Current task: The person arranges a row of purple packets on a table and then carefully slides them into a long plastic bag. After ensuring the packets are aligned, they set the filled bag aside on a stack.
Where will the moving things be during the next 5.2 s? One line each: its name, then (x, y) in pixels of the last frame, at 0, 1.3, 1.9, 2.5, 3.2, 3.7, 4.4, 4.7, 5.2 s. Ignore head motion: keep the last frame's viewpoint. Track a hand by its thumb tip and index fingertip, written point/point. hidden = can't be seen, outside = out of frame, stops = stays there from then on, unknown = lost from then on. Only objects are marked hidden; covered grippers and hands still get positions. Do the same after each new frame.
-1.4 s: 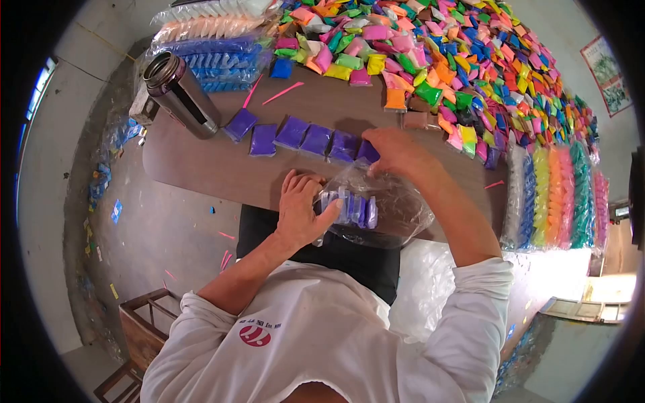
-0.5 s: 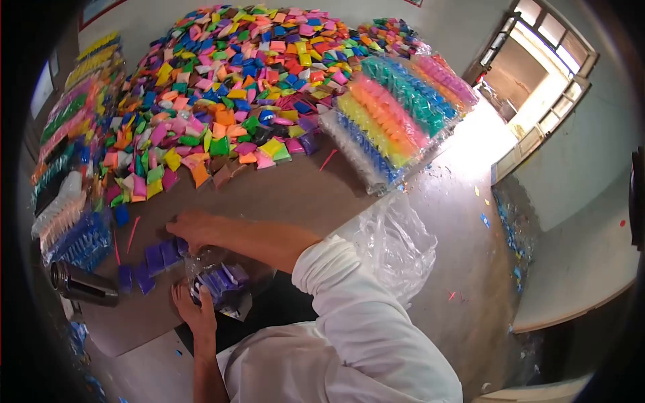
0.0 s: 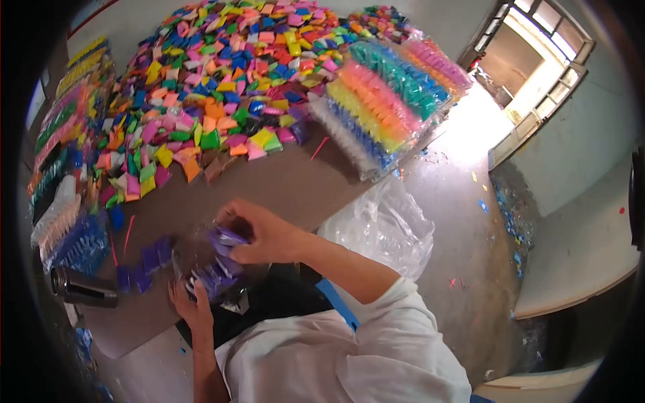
clear plastic bag of purple packets: (215, 276) (219, 265) (216, 269) (213, 271) (221, 266) (223, 263) (222, 265) (220, 267) (208, 281)
purple packet: (231, 237) (233, 257) (231, 264) (231, 264) (231, 264) hidden hidden hidden hidden
purple packet: (223, 243) (231, 261) (231, 265) (231, 265) (231, 265) hidden hidden hidden hidden
purple packet: (164, 251) (164, 251) (164, 251) (152, 243) (169, 206) (253, 246) (255, 250) hidden hidden
purple packet: (150, 259) (150, 259) (150, 259) (150, 259) (165, 219) (247, 253) (249, 253) hidden hidden
right hand: (232, 256)/(218, 222) (237, 271)/(231, 245) (170, 233)/(171, 221) (161, 251)/(153, 233) (170, 232)/(162, 206) (248, 253)/(247, 234) (249, 243)/(262, 239) (212, 226)/(206, 223) (149, 283)/(136, 272)

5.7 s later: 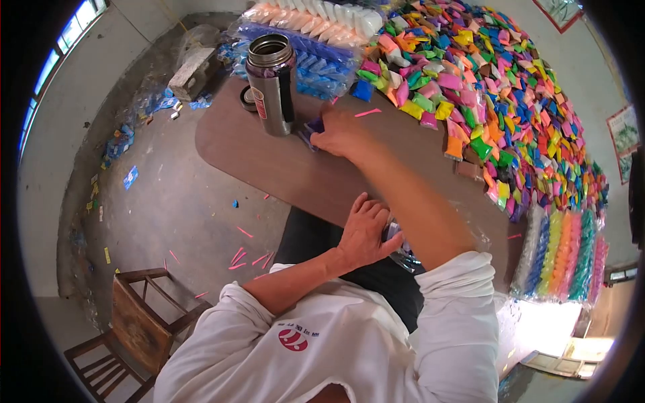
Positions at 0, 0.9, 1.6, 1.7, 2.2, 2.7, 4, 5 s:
clear plastic bag of purple packets: (402, 245) (431, 242) (429, 241) (430, 241) (431, 242) (426, 238) (427, 209) (437, 222)
purple packet: (317, 127) (484, 265) (463, 253) (464, 251) (466, 253) hidden hidden hidden
purple packet: (308, 134) (470, 262) (454, 251) (456, 251) (457, 252) hidden hidden hidden
left hand: (401, 234)/(394, 208) (400, 233)/(396, 211) (397, 232)/(393, 211) (398, 233)/(394, 211) (401, 227)/(393, 210) (401, 208)/(387, 215) (419, 168)/(396, 182) (417, 168)/(393, 180)
right hand: (315, 138)/(325, 117) (479, 274)/(483, 255) (462, 255)/(465, 257) (465, 252)/(466, 255) (462, 257)/(472, 244) (439, 268)/(454, 246) (420, 225)/(428, 188) (462, 247)/(469, 224)

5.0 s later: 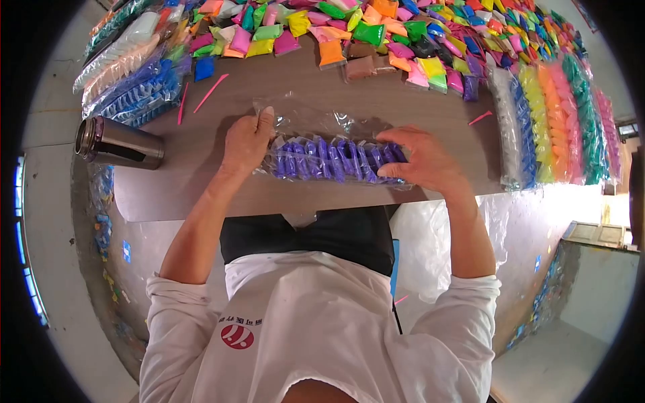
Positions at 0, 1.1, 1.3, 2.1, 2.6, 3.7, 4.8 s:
clear plastic bag of purple packets: (333, 156) (327, 160) (324, 160) (333, 166) (337, 164) (337, 168) (333, 172)
right hand: (382, 173)/(382, 136) (343, 186)/(333, 141) (321, 191)/(311, 143) (326, 155)/(320, 126) (399, 186)/(396, 146) (390, 171)/(391, 161) (341, 165)/(333, 141)

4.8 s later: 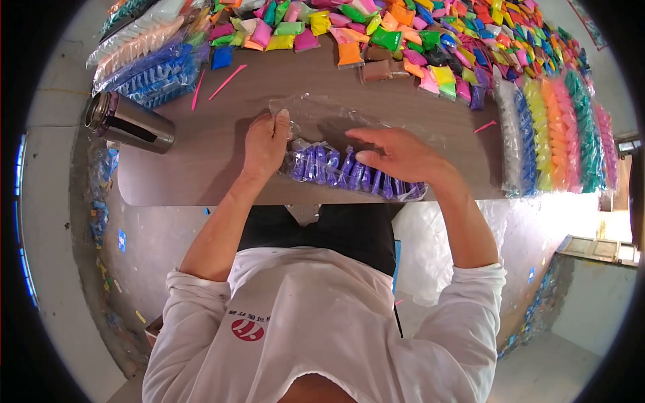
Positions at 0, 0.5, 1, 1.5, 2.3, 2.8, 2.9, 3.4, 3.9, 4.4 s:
clear plastic bag of purple packets: (348, 166) (346, 166) (351, 167) (350, 167) (360, 169) (362, 168) (363, 168) (363, 170) stops
left hand: (286, 112)/(282, 130) (282, 112)/(280, 132) (283, 111)/(282, 133) (251, 111)/(252, 132) (327, 178)/(314, 173) (338, 172)/(323, 160) (339, 174)/(323, 161) (333, 159)/(323, 154) (335, 157)/(329, 150) (335, 156)/(328, 149)
right hand: (359, 159)/(350, 137) (352, 142)/(342, 131) (411, 200)/(409, 152) (410, 192)/(410, 153) (418, 167)/(415, 157) (418, 166)/(415, 156) (414, 172)/(411, 157) (419, 188)/(416, 173) (400, 186)/(402, 156) (392, 192)/(384, 154)

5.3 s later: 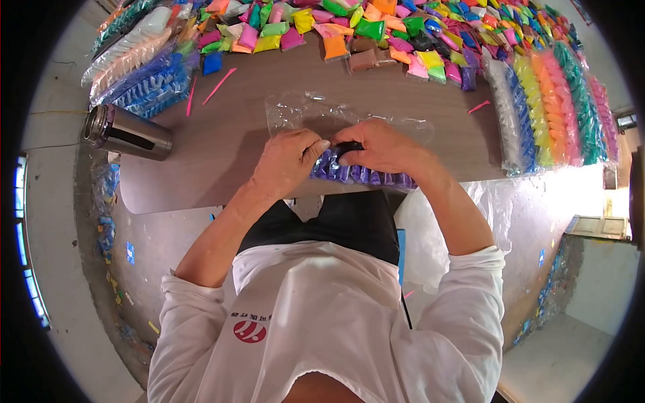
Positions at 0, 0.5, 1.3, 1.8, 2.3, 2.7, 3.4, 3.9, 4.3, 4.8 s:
clear plastic bag of purple packets: (347, 166) (346, 160) (349, 163) (345, 163) (341, 158) (341, 161) (342, 165) (333, 171) (320, 168) (322, 165)
left hand: (323, 146)/(317, 143) (323, 143)/(310, 146) (323, 144)/(306, 151) (323, 143)/(307, 154) (322, 141)/(307, 152) (322, 141)/(307, 153) (320, 144)/(309, 155) (317, 148)/(310, 150) (279, 139)/(288, 151) (282, 135)/(285, 147)
right hand: (345, 162)/(333, 136) (367, 163)/(359, 138) (386, 153)/(384, 135) (369, 156)/(369, 139) (346, 162)/(345, 135) (343, 153)/(342, 133) (339, 138)/(342, 130) (334, 160)/(327, 142) (340, 165)/(324, 155) (341, 159)/(323, 149)

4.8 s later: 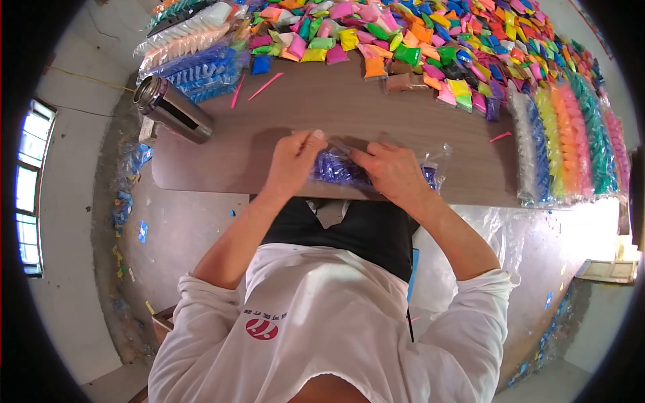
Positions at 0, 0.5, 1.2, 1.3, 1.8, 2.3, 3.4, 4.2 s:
clear plastic bag of purple packets: (353, 169) (352, 168) (348, 167) (348, 167) (361, 167) (372, 173) stops
left hand: (321, 136)/(321, 148) (283, 125)/(294, 141) (305, 131)/(303, 148) (300, 133)/(298, 150) (303, 161)/(299, 160) stops
right hand: (370, 166)/(355, 155) (370, 170)/(361, 160) (369, 170)/(360, 161) (370, 169)/(360, 160) (377, 171)/(373, 158) (469, 142)/(459, 175) (440, 178)/(441, 181) (440, 192)/(439, 179)

